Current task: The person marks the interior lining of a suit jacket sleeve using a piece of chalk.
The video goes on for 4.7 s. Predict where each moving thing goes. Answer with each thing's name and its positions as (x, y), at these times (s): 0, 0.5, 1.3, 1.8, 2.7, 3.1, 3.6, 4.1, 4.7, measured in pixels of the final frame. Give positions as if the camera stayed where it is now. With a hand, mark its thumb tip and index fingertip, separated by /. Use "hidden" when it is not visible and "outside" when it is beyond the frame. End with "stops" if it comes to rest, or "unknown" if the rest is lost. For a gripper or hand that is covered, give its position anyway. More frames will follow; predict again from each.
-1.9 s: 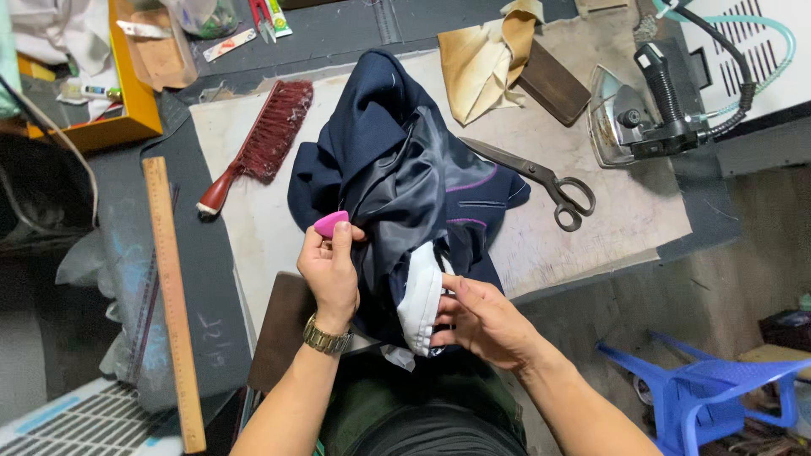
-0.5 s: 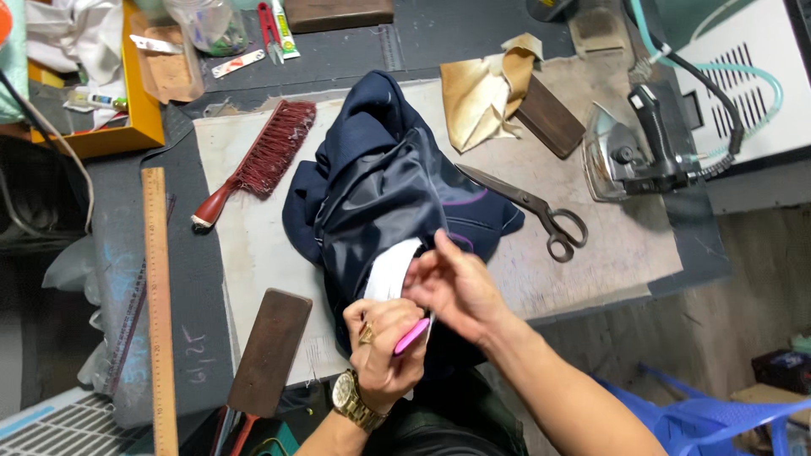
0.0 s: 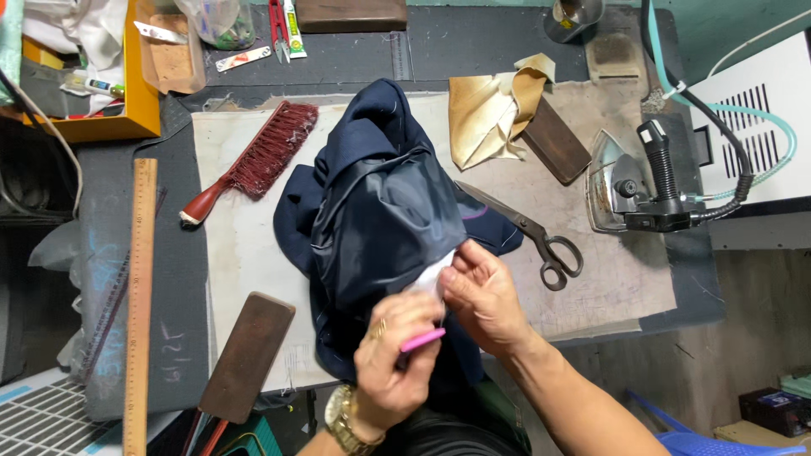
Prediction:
pink tailor's chalk: (422, 339) (357, 237) (482, 337) (498, 320) (332, 218) (185, 80) (251, 276) (312, 309) (367, 291)
navy suit jacket with grey lining: (387, 222) (393, 221) (390, 225) (398, 210) (401, 223) (389, 220) (365, 244) (376, 240) (398, 221)
left hand: (436, 335)/(435, 326) (369, 234)/(369, 226) (477, 323)/(474, 318) (489, 309)/(489, 299) (348, 210)/(349, 202) (228, 97)/(196, 81) (262, 276)/(263, 279) (328, 311)/(327, 314) (378, 307)/(365, 273)
right hand: (444, 267)/(440, 250) (443, 272)/(431, 244) (485, 200)/(461, 213) (515, 167)/(504, 131) (477, 199)/(468, 221) (501, 186)/(478, 183) (420, 298)/(399, 301) (432, 299)/(416, 295) (430, 300)/(419, 277)

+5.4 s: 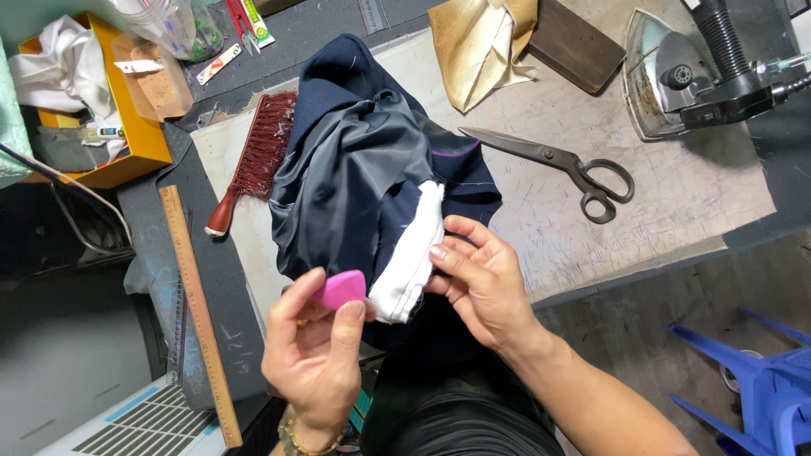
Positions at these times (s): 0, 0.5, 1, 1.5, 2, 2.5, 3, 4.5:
pink tailor's chalk: (342, 290) (362, 305) (348, 314) (377, 281) (383, 277) (401, 258) stops
navy suit jacket with grey lining: (376, 184) (364, 192) (361, 196) (376, 190) (377, 193) (376, 191) stops
left hand: (359, 303)/(322, 272) (373, 316)/(341, 297) (361, 325)/(330, 303) (385, 295)/(362, 266) (388, 288)/(367, 260) (401, 276)/(390, 253) (402, 274)/(394, 251) (403, 281)/(393, 258)
right hand: (435, 253)/(444, 226) (427, 269)/(433, 246) (414, 281)/(418, 253) (408, 291)/(419, 255) (417, 263)/(434, 234) (408, 274)/(415, 251) (408, 275)/(415, 253) (412, 280)/(424, 252)

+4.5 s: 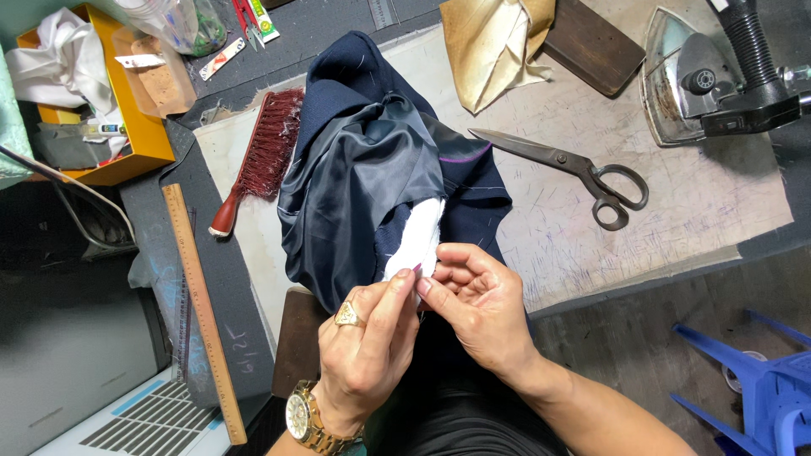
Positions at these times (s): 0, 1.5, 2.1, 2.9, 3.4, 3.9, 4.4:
pink tailor's chalk: (417, 272) (411, 281) (387, 309) (411, 291) (413, 289) (392, 312) (410, 296)
left hand: (414, 291)/(405, 270) (410, 300)/(399, 281) (394, 313)/(374, 305) (409, 308)/(398, 292) (410, 306)/(401, 290) (397, 316)/(375, 311) (410, 309)/(399, 298)
right hand: (422, 286)/(433, 257) (418, 296)/(430, 264) (430, 284)/(439, 253) (419, 302)/(432, 266) stops

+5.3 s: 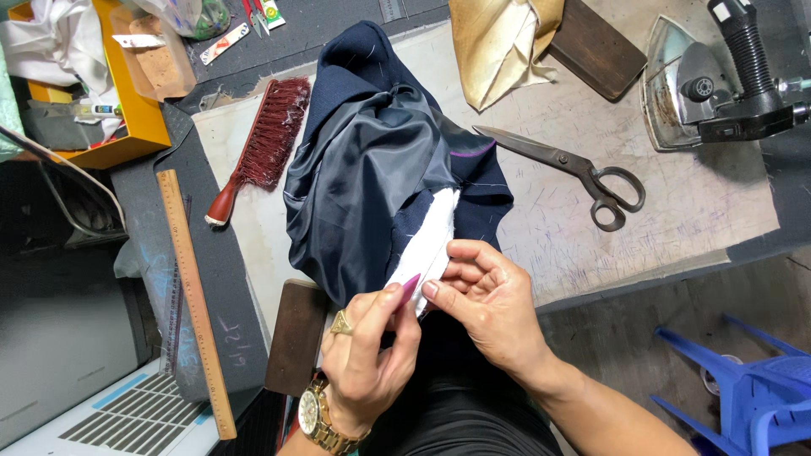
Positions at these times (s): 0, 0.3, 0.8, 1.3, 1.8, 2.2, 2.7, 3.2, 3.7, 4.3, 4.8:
pink tailor's chalk: (408, 291) (393, 288) (382, 298) (409, 297) (422, 290) (423, 287) (418, 292) (418, 289) (418, 287) (403, 299) (416, 293)
left hand: (407, 296)/(390, 289) (400, 298)/(378, 282) (392, 310)/(361, 292) (407, 306)/(390, 299) (418, 309)/(412, 294) (418, 306)/(412, 292) (414, 306)/(404, 292) (413, 302)/(404, 291) (413, 301)/(404, 288) (407, 304)/(386, 297) (413, 302)/(401, 292)

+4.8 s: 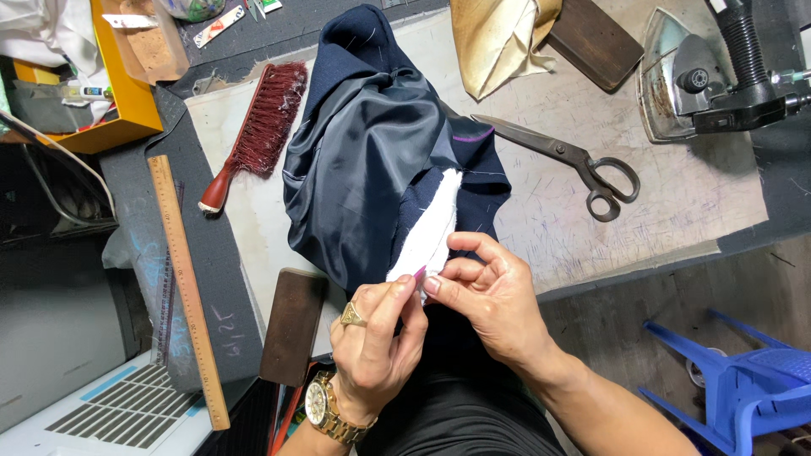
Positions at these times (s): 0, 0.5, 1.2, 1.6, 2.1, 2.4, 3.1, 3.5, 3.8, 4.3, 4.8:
pink tailor's chalk: (419, 279) (384, 294) (402, 281) (419, 269) (420, 265) (414, 271) (417, 268) (415, 268) (416, 267) (409, 278) (414, 273)
left hand: (415, 288)/(405, 277) (395, 302)/(369, 290) (403, 286)/(379, 271) (416, 282)/(408, 271) (417, 280)/(411, 267) (411, 285)/(400, 274) (413, 280)/(402, 270) (412, 280)/(399, 271) (415, 282)/(401, 273) (408, 289)/(395, 285) (412, 286)/(396, 281)
right hand: (429, 286)/(445, 247) (442, 268)/(458, 232) (436, 278)/(458, 236) (431, 279)/(451, 238) (429, 282)/(449, 240) (430, 279)/(451, 238) (432, 279)/(452, 238) (432, 281)/(452, 239) (432, 281)/(452, 239) (434, 278)/(454, 236) (438, 274)/(459, 233)

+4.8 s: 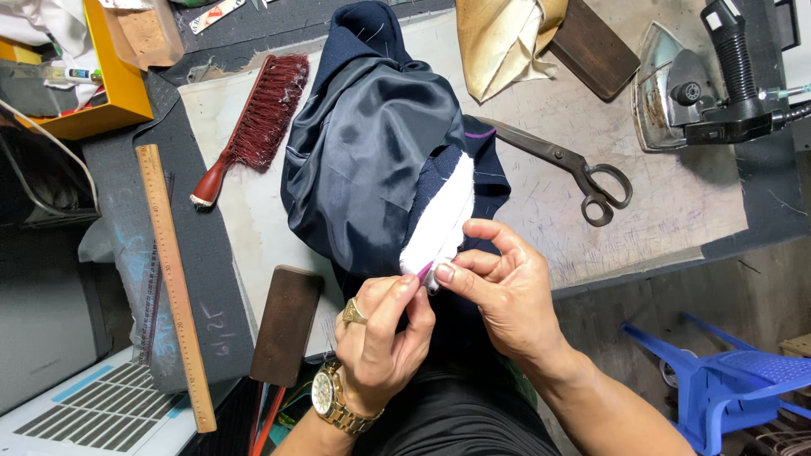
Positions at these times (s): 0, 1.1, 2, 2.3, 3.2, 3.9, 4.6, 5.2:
pink tailor's chalk: (423, 272) (377, 258) (347, 248) (363, 217) (242, 122) (302, 71) (275, 154) (373, 199)
navy suit jacket with grey lining: (388, 167) (391, 170) (383, 173) (379, 173) (402, 131) (397, 182) (388, 179) (403, 177)
left hand: (419, 286)/(407, 280) (386, 270)/(355, 255) (358, 256)/(326, 247) (370, 229)/(335, 220) (251, 128)/(205, 123) (305, 86)/(274, 58) (284, 162)/(249, 151) (377, 208)/(345, 196)
right hand: (442, 274)/(463, 233) (465, 255)/(484, 219) (525, 186)/(472, 180) (420, 241)/(414, 224) (524, 168)/(480, 153) (492, 160)/(451, 167) (468, 171)/(439, 185) (463, 186)/(443, 194)

